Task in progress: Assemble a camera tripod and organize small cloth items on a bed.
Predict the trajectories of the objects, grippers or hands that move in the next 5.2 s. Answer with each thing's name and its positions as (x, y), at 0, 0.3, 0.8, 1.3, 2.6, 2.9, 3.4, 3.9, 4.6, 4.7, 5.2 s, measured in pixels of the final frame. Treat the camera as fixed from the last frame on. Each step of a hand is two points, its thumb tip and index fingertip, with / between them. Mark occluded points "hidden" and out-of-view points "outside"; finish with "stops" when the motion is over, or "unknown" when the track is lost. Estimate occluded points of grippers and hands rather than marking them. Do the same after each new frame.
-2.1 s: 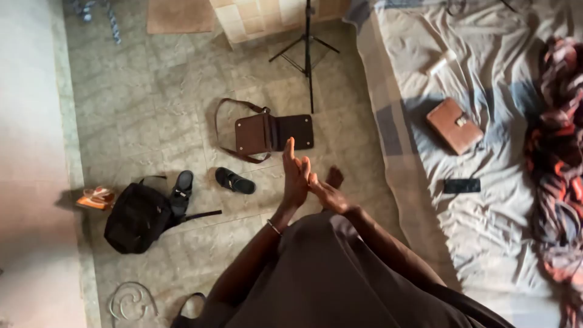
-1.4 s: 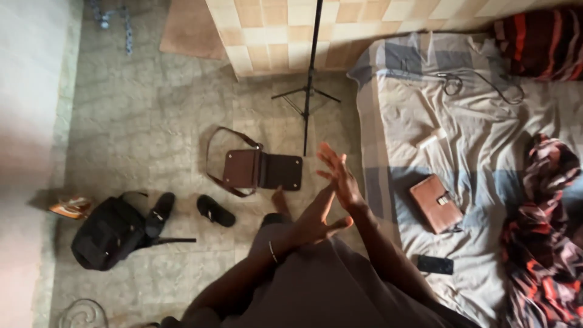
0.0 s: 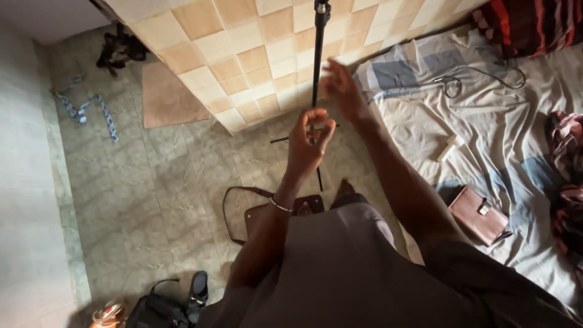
black tripod stand: (316, 80) (319, 72) (318, 99) (325, 209) outside outside outside outside outside outside outside
left hand: (332, 124)/(325, 113) (334, 113)/(325, 103) (321, 114)/(304, 109) (319, 207)/(301, 205) outside outside outside outside outside outside outside
right hand: (325, 84)/(328, 64) (314, 55)/(320, 30) (307, 92)/(304, 89) (312, 208)/(295, 208) outside outside outside outside outside outside outside

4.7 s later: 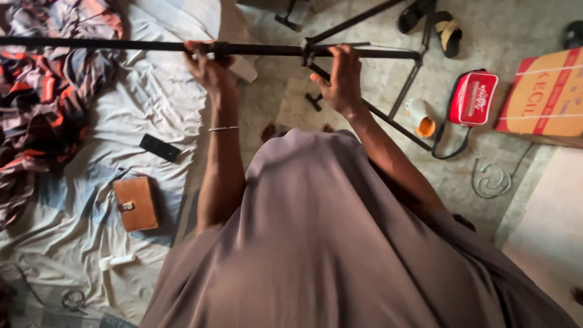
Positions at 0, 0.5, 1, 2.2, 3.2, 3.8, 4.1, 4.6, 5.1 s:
black tripod stand: (262, 50) (287, 37) (287, 41) (259, 44) (294, 62) (291, 57) (291, 58) (300, 58) (306, 61)
left hand: (189, 41)/(202, 42) (192, 22)/(208, 22) (231, 15)/(247, 28) (193, 30)/(216, 33) (260, 35)/(268, 43) (246, 38)/(263, 35) (245, 42)/(257, 43) (251, 56)/(268, 48) (246, 42)/(261, 40)
right hand: (312, 76)/(330, 46) (351, 69)/(346, 36) (321, 85)/(333, 73) (350, 104)/(378, 54) (312, 77)/(311, 66) (308, 66)/(308, 59) (304, 58)/(308, 56) (323, 56)/(319, 54) (333, 61)/(341, 68)

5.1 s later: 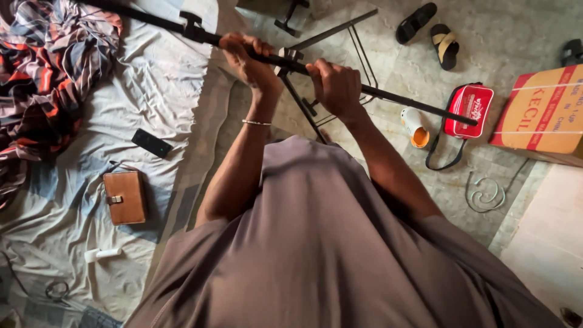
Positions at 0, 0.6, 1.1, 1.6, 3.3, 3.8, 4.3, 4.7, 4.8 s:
black tripod stand: (284, 63) (294, 48) (300, 24) (313, 13) (304, 7) outside (307, 34) (298, 59) (298, 61)
left hand: (225, 41)/(241, 40) (279, 44)/(283, 52) (283, 47)/(282, 59) (289, 36)/(281, 54) outside outside outside (223, 38)/(241, 40) (223, 39)/(241, 41)
right hand: (310, 64)/(319, 71) (321, 50)/(318, 57) (323, 54)/(327, 58) (330, 43)/(339, 59) (297, 32)/(297, 20) (311, 25)/(312, 15) (326, 57)/(332, 52) (320, 97)/(334, 71) (321, 98)/(335, 62)

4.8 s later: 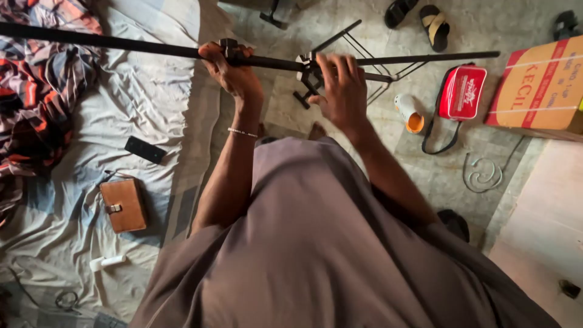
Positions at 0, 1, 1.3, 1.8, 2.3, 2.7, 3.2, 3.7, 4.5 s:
black tripod stand: (281, 65) (271, 81) (271, 85) (261, 81) (263, 78) (262, 76) (262, 79) (258, 80) (252, 79)
left hand: (201, 50)/(220, 49) (204, 61)/(220, 61) (203, 65)/(221, 66) (202, 51)/(221, 59) (207, 48)/(226, 58) (211, 43)/(230, 54) (223, 47)/(236, 57) (222, 45)/(236, 61) (229, 45)/(238, 64)
right hand: (307, 100)/(318, 62) (273, 103)/(289, 68) (273, 107)/(286, 77) (278, 87)/(283, 76) (281, 82)/(283, 78) (280, 89)/(281, 73) (278, 83)/(283, 85) (286, 91)/(270, 77) (265, 94)/(271, 83)

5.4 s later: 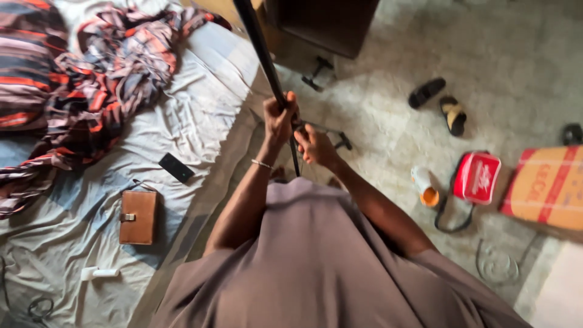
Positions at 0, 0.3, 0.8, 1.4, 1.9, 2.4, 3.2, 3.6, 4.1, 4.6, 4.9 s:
black tripod stand: (281, 102) (266, 102) (264, 123) (291, 212) (235, 304) outside outside outside outside outside outside
left hand: (295, 97)/(293, 109) (281, 106)/(280, 121) (275, 130)/(273, 142) (271, 196)/(272, 193) (244, 275)/(241, 273) outside outside outside outside outside outside
right hand: (297, 132)/(296, 137) (286, 143)/(284, 135) (280, 150)/(283, 145) (277, 221)/(263, 220) (243, 304)/(239, 310) outside outside outside outside outside outside

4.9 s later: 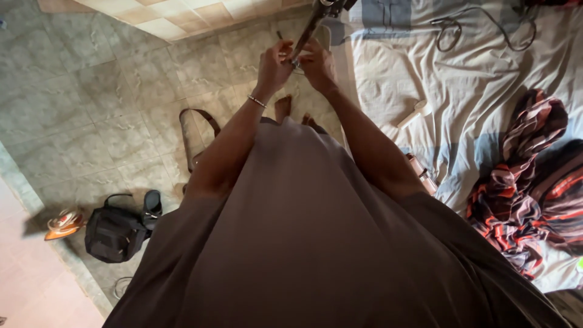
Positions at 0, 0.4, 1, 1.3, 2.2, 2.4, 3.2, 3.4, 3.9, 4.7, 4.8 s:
left hand: (294, 55)/(292, 42) (288, 67)/(289, 55) (257, 96)/(258, 91) (221, 125)/(223, 120) (95, 158)/(100, 155) (91, 173)/(96, 170) (35, 237)/(53, 240) (60, 249)/(78, 256) (102, 249)/(115, 263) (176, 262)/(188, 266) (192, 270)/(207, 274)
right hand: (299, 57)/(301, 42) (301, 77)/(303, 66) (263, 101)/(258, 93) (229, 126)/(223, 124) (101, 156)/(101, 156) (79, 175)/(81, 176) (25, 237)/(37, 237) (67, 248)/(84, 247) (130, 231)/(135, 228) (188, 245)/(197, 245) (203, 258)/(211, 258)

